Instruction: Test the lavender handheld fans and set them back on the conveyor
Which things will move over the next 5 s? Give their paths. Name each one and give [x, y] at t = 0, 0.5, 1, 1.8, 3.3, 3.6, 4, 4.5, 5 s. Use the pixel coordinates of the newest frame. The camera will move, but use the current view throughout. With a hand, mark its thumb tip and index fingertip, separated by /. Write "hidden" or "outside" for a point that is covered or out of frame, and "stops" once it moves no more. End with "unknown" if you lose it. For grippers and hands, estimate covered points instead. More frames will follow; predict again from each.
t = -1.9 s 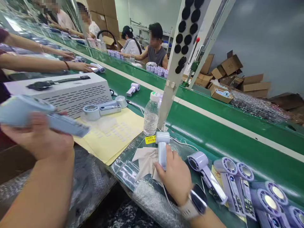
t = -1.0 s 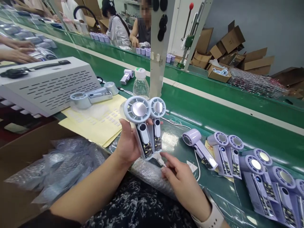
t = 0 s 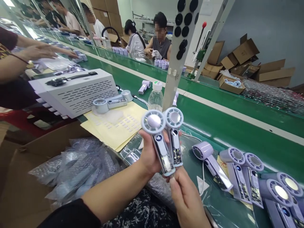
light blue handheld fan: [159, 139] [154, 148] [148, 138] [185, 157] [180, 155] [184, 154] [185, 158] [189, 168] [190, 171]
light blue handheld fan: [175, 134] [173, 139] [160, 128] [214, 175] [214, 179] [214, 173] [216, 178] [214, 187] [222, 195]
white charging cable: [172, 179] [176, 176] [174, 158] hidden hidden hidden hidden hidden hidden
left hand: [140, 127]/[166, 142] [133, 140]/[166, 153] [145, 140]/[158, 135] [194, 178]/[197, 163] [187, 164]/[184, 160] [191, 166]/[188, 160] [194, 171]/[189, 163] [188, 163]/[186, 154] [205, 185]/[200, 174]
right hand: [170, 177]/[166, 187] [177, 168]/[172, 185] [176, 160]/[171, 162] [211, 185]/[201, 174] [209, 180]/[199, 177] [213, 177]/[202, 174] [214, 181]/[204, 177] [227, 184]/[208, 172] [231, 182]/[214, 184]

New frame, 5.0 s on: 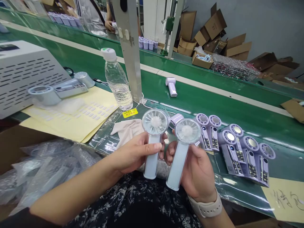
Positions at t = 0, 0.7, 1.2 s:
light blue handheld fan: [154, 139] [165, 144] [164, 143]
light blue handheld fan: [182, 151] [188, 148] [186, 149]
left hand: [164, 146]/[167, 140] [163, 148]/[163, 129] [163, 145]/[157, 135]
right hand: [190, 139]/[176, 144] [194, 139]/[191, 128] [187, 138]/[182, 133]

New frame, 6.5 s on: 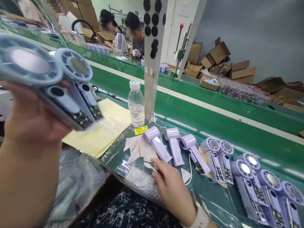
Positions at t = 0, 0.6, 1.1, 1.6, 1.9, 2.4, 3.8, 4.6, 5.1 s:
light blue handheld fan: [45, 85] [160, 138] [155, 140] [148, 141] [152, 149] [150, 152] [128, 174] [134, 181] [117, 164]
light blue handheld fan: [82, 85] [179, 132] [170, 133] [166, 135] [169, 139] [167, 142] [143, 178] [148, 193] [131, 168]
white wiping cloth: [140, 150] [140, 150] [140, 150] [140, 150] [140, 150] [140, 150] [161, 166] [153, 154] [148, 126]
white charging cable: [152, 167] [178, 179] [168, 180] [167, 176] [172, 177] [169, 179] hidden [168, 191] [168, 191]
left hand: outside/[48, 75] [138, 128]/[169, 141] [134, 127]/[162, 141] [126, 131]/[158, 145] [129, 143]/[163, 152] [127, 147]/[160, 155] [111, 159]/[140, 187] [132, 154]/[144, 192] [107, 143]/[124, 170]
right hand: [155, 173]/[148, 162] [175, 171]/[172, 184] [164, 177]/[161, 186] [170, 169]/[169, 188] [173, 171]/[169, 189] [168, 172]/[166, 189] [151, 164]/[152, 136] [139, 169]/[125, 147] [143, 122]/[150, 113]

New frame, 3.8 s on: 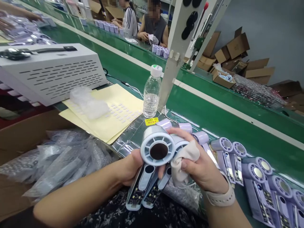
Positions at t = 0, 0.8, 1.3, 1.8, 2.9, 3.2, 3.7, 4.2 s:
light blue handheld fan: [150, 166] [154, 173] [134, 154] [153, 140] [190, 153] [184, 149] [187, 152] [188, 153]
light blue handheld fan: [166, 172] [169, 187] [149, 159] [210, 154] [216, 167] [212, 169] [214, 170] [216, 170]
white wiping cloth: [184, 161] [174, 148] [164, 118] hidden [153, 135] stops
left hand: [137, 149]/[159, 179] [153, 146]/[163, 184] [125, 132]/[140, 160] [158, 145]/[163, 131] [200, 174]/[194, 162] [192, 160]/[187, 154] [197, 166]/[189, 160] [200, 167]/[186, 151]
right hand: [176, 159]/[171, 130] [161, 163]/[145, 138] [160, 113]/[165, 105] [184, 183]/[186, 160] [212, 177]/[205, 170] [210, 172]/[199, 171] [213, 174]/[202, 171] [219, 172]/[206, 172]

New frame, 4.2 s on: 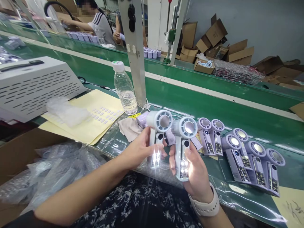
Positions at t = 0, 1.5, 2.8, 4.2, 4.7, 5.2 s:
light blue handheld fan: [159, 136] [161, 144] [168, 145] hidden [175, 157] outside
light blue handheld fan: [184, 145] [195, 151] [191, 156] hidden [219, 182] outside
left hand: [166, 145]/[161, 135] [158, 139]/[168, 142] [168, 156]/[162, 143] unknown
right hand: [186, 146]/[177, 149] [183, 161]/[183, 147] [200, 152]/[194, 142] unknown

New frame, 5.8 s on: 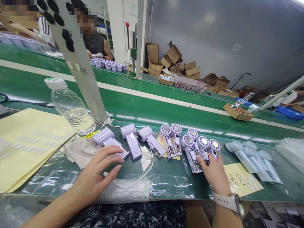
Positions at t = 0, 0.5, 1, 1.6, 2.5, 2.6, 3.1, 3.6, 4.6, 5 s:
lavender handheld fan: [215, 154] [203, 148] [13, 183] outside outside outside outside [48, 149] [42, 153] [10, 157]
lavender handheld fan: [204, 152] [207, 141] [44, 166] outside outside outside outside [74, 135] [64, 135] [44, 136]
white wiping cloth: [82, 152] [82, 152] [83, 152] [84, 152] [55, 164] [48, 161] hidden hidden hidden hidden
white charging cable: [133, 184] [133, 184] [133, 184] [133, 184] [133, 184] [133, 184] [95, 178] [99, 180] [109, 170] [96, 170]
left hand: [119, 165]/[122, 163] [125, 172]/[137, 165] [15, 184]/[54, 171] outside/[49, 194] [37, 173]/[52, 207] [29, 176]/[49, 209] outside/[32, 168] [11, 140]/[87, 146] [7, 155]/[87, 151] outside/[47, 153]
right hand: [200, 156]/[205, 155] [201, 166]/[204, 155] [106, 148]/[101, 146] [71, 154]/[79, 133] [18, 184]/[22, 174] [10, 170]/[27, 176] [105, 180]/[104, 187] [103, 180]/[107, 189] [117, 164]/[115, 184] [107, 179]/[105, 191]

